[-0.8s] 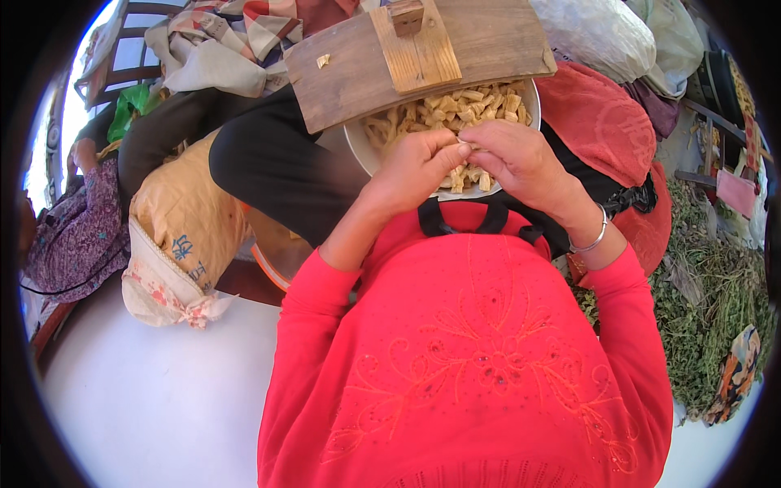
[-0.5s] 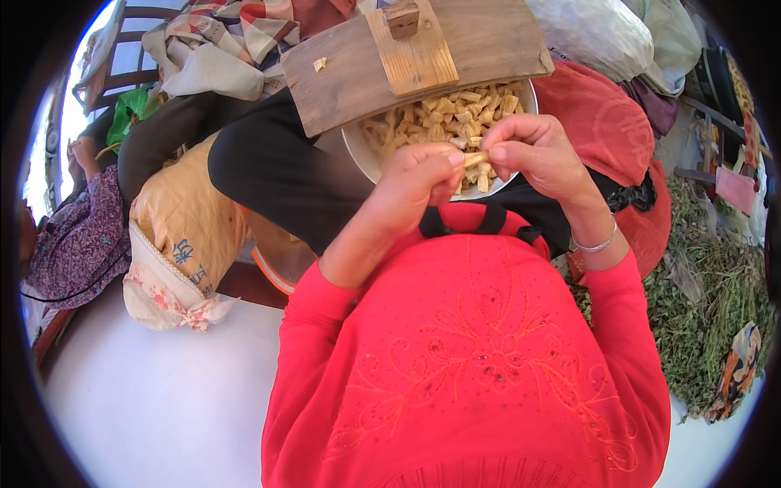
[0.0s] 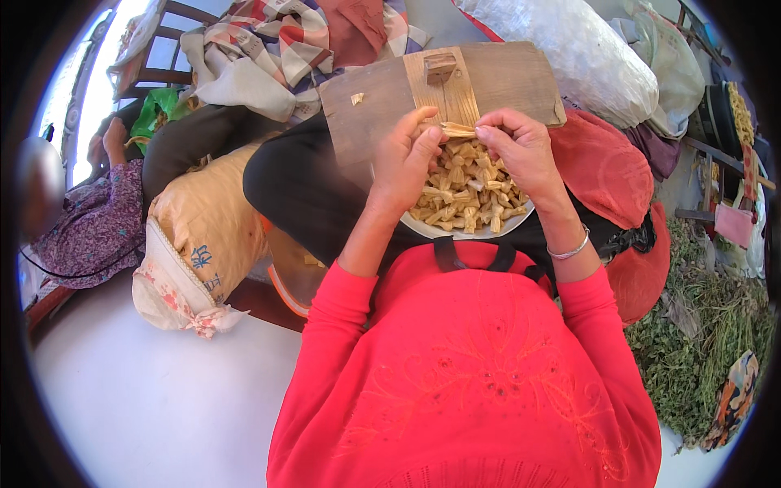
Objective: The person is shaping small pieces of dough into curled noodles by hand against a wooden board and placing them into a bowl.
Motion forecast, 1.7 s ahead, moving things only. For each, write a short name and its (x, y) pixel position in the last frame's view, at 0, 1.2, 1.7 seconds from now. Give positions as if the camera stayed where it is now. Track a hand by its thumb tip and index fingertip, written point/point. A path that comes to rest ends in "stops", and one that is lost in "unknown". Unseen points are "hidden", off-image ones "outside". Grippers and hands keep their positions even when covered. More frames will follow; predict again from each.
pale yellow dough strip: (456, 129) (454, 112) (485, 162)
left hand: (435, 129)/(437, 114) (434, 111)/(435, 109) (297, 205)/(294, 199)
right hand: (479, 130)/(476, 131) (471, 107)/(471, 101) (489, 170)/(486, 159)

